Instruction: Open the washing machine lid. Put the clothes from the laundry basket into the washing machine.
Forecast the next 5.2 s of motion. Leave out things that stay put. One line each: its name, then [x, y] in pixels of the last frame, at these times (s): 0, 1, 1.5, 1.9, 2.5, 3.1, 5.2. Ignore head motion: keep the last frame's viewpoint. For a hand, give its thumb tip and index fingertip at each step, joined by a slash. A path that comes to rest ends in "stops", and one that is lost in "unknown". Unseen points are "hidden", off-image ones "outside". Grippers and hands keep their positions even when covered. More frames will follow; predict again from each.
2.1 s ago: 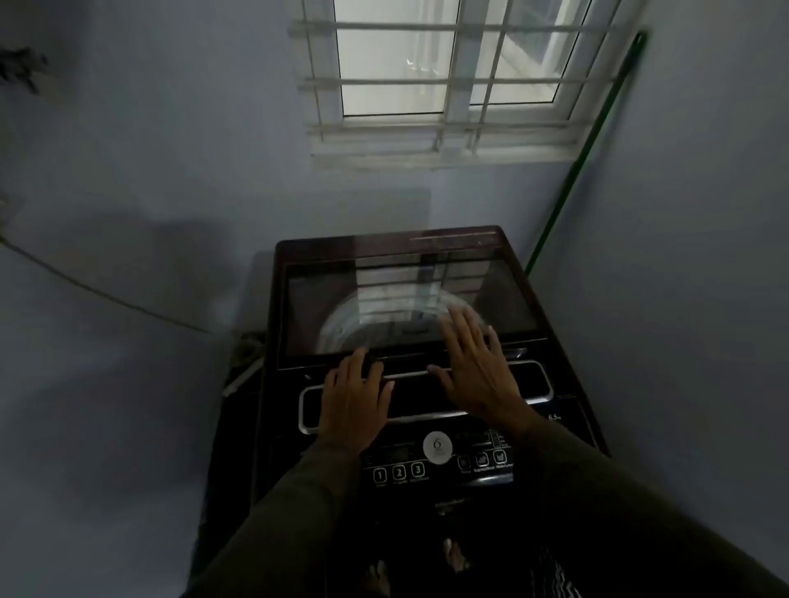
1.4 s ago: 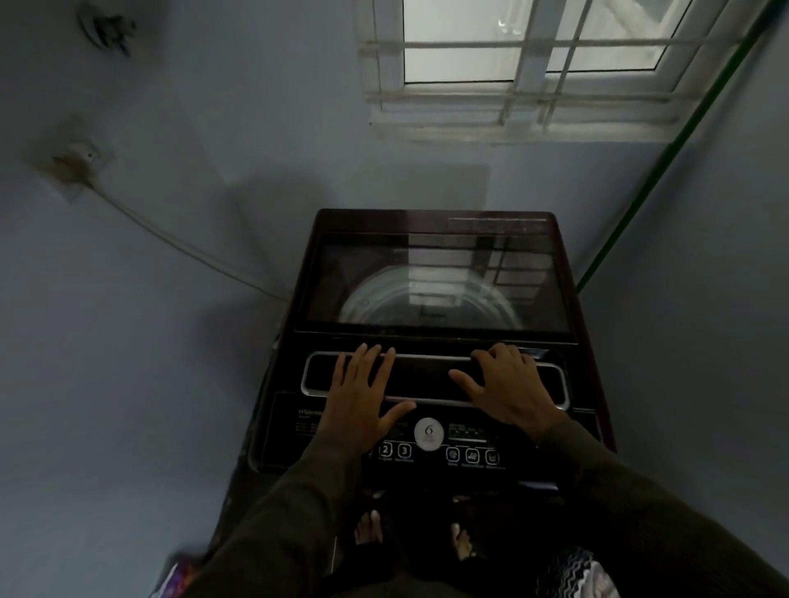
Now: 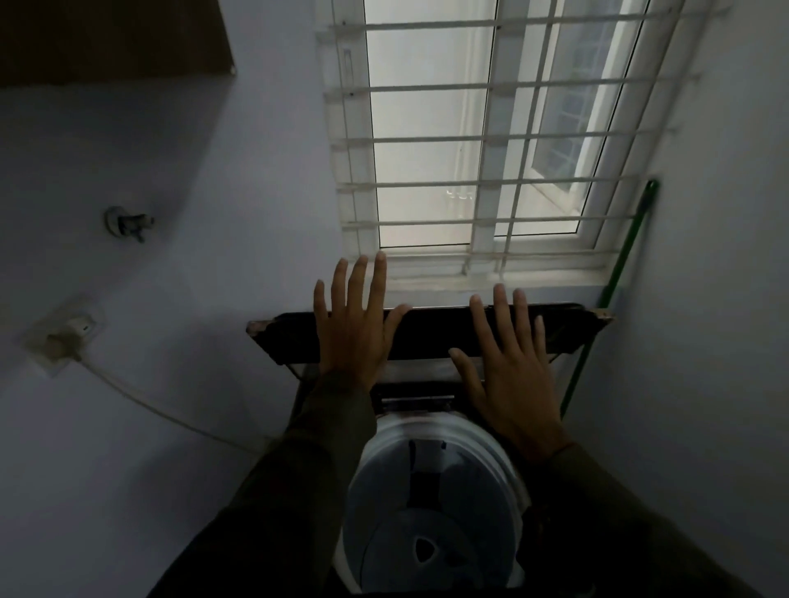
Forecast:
glass washing machine lid with black handle panel: [427, 348] [417, 310] [417, 312] [419, 300] stops
left hand: [405, 300]/[373, 267] [409, 265]/[380, 224] [398, 270]/[377, 228] [398, 295]/[379, 258] [446, 446]/[439, 410] outside/[649, 584] outside
right hand: [459, 351]/[482, 301] [422, 267]/[447, 216] [416, 266]/[445, 220] [414, 300]/[445, 258] [455, 452]/[491, 408] outside outside

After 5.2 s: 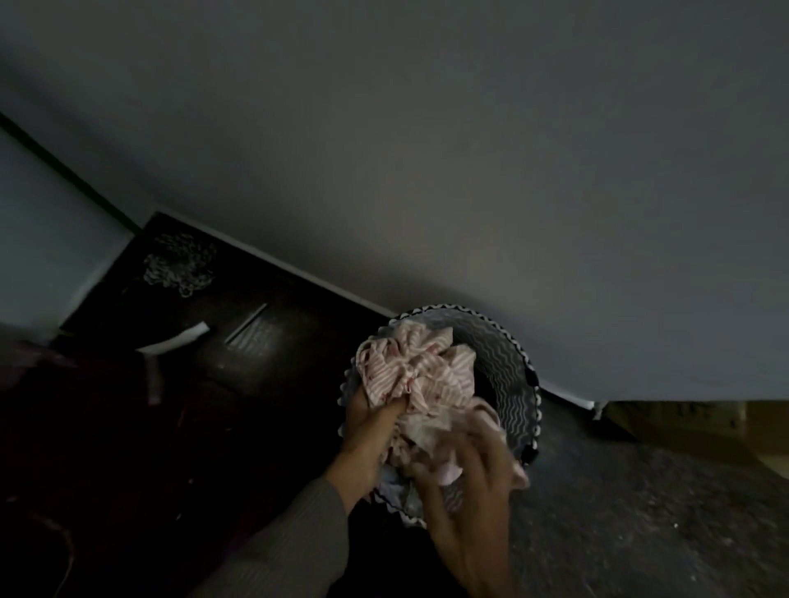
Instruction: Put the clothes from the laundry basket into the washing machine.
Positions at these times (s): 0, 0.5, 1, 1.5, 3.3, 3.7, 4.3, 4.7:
pink and white striped garment: [425, 388] [485, 442] hidden hidden outside outside hidden hidden
left hand: [414, 391]/[399, 366] [412, 408]/[445, 401] [122, 512]/[246, 467] unknown
right hand: [425, 462]/[443, 432] [499, 411]/[445, 404] [254, 449]/[277, 344] unknown

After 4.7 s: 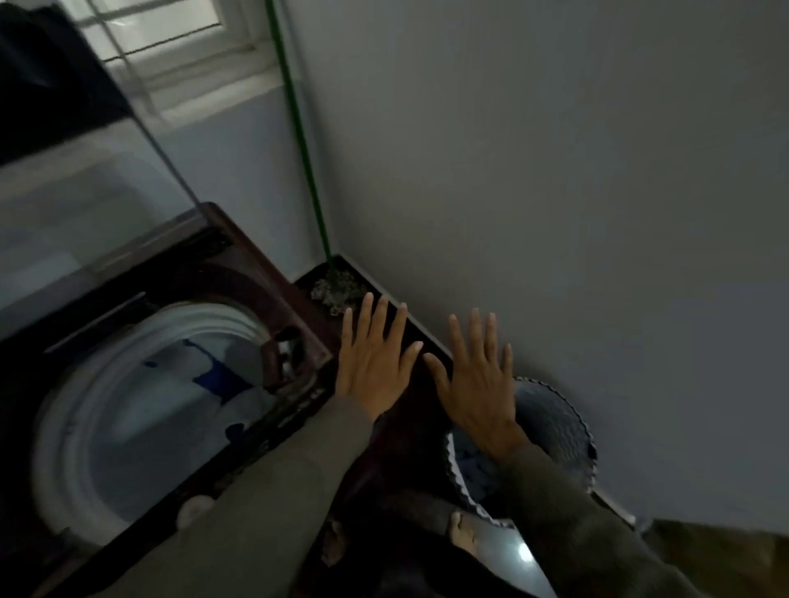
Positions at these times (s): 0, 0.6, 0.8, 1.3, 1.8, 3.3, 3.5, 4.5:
dark blue pinstriped shirt: [476, 471] [476, 471] [476, 471] [476, 471] [495, 435] [551, 416] [546, 423] [464, 349]
left hand: [419, 341]/[401, 304] [528, 433]/[513, 402] [517, 443]/[508, 415] [490, 442]/[478, 409] [485, 434]/[492, 439] [570, 416]/[571, 403] [553, 415]/[566, 405] [472, 355]/[438, 317]
right hand: [431, 355]/[458, 320] [521, 447]/[534, 424] [519, 463]/[538, 439] [484, 460]/[507, 442] [474, 455]/[512, 445] [552, 428]/[557, 415] [548, 430]/[565, 428] [445, 392]/[478, 321]

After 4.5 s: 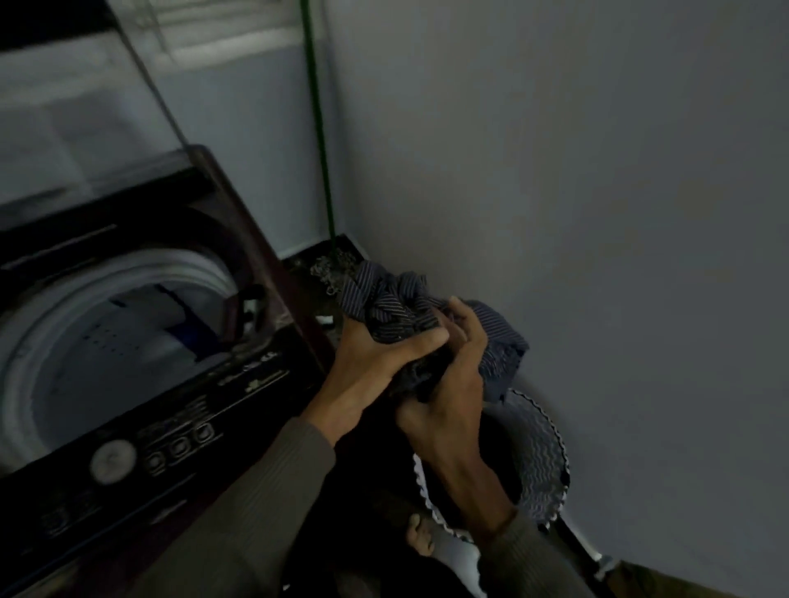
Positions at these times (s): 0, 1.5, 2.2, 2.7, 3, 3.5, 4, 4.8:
dark blue pinstriped shirt: [425, 330] outside [65, 387] [91, 415] [85, 419] [75, 420] [60, 421] hidden
left hand: [435, 339]/[408, 294] [16, 296]/[5, 282] [99, 366]/[93, 356] [104, 399]/[96, 390] [109, 388]/[104, 367] [123, 318]/[136, 290] [280, 318]/[292, 282] [485, 437]/[473, 413]
right hand: [399, 375]/[447, 302] outside/[44, 293] [57, 391]/[99, 364] [98, 394]/[123, 381] [102, 389]/[130, 365] [134, 336]/[160, 283] [278, 333]/[324, 279] [470, 459]/[503, 428]

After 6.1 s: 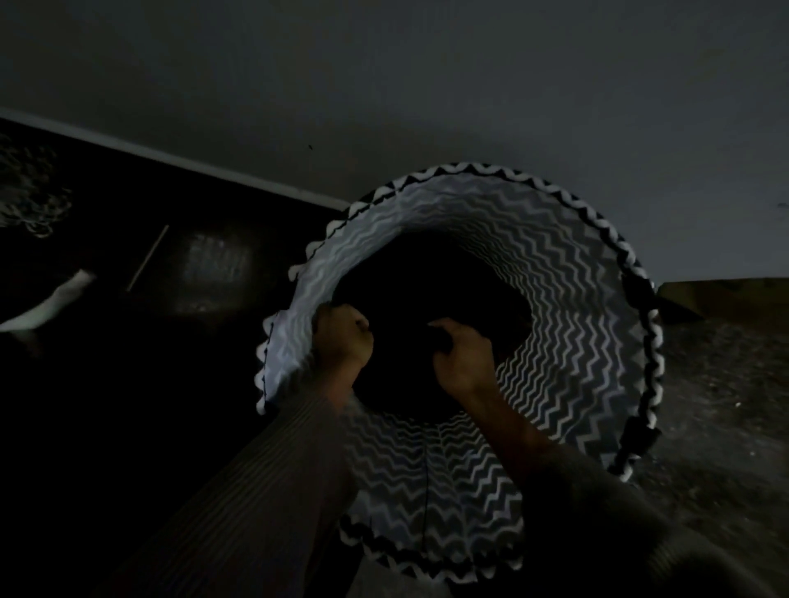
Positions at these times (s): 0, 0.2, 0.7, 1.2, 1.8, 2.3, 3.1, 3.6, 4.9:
plain dark navy garment: [419, 321] [419, 334] [479, 399] hidden hidden hidden hidden hidden hidden
left hand: [358, 329]/[367, 335] [370, 332]/[362, 319] [453, 484]/[402, 330] [313, 533]/[370, 466] unknown
right hand: [438, 345]/[430, 326] [461, 378]/[441, 340] [531, 482]/[515, 406] unknown

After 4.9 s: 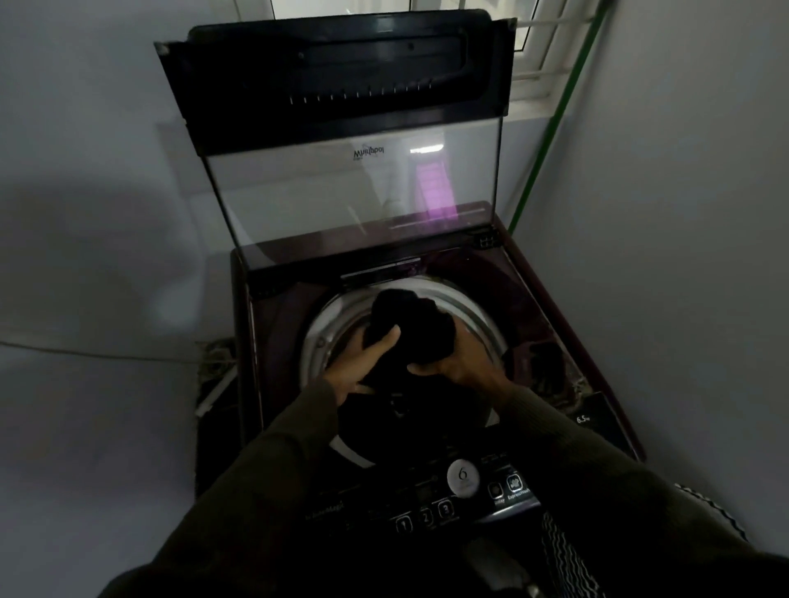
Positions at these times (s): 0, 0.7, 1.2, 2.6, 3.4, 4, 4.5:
plain dark navy garment: [409, 339] [418, 357] [423, 358] hidden hidden hidden hidden
olive-beige garment: outside outside outside outside outside [743, 563] [705, 534]
left hand: [400, 322]/[389, 322] [400, 357]/[412, 355] [398, 360]/[404, 348] [742, 482]/[715, 434] [663, 543]/[652, 520] unknown
right hand: [406, 370]/[436, 315] [422, 350]/[438, 345] [432, 366]/[443, 358] [742, 501]/[745, 468] [642, 570]/[663, 565] unknown

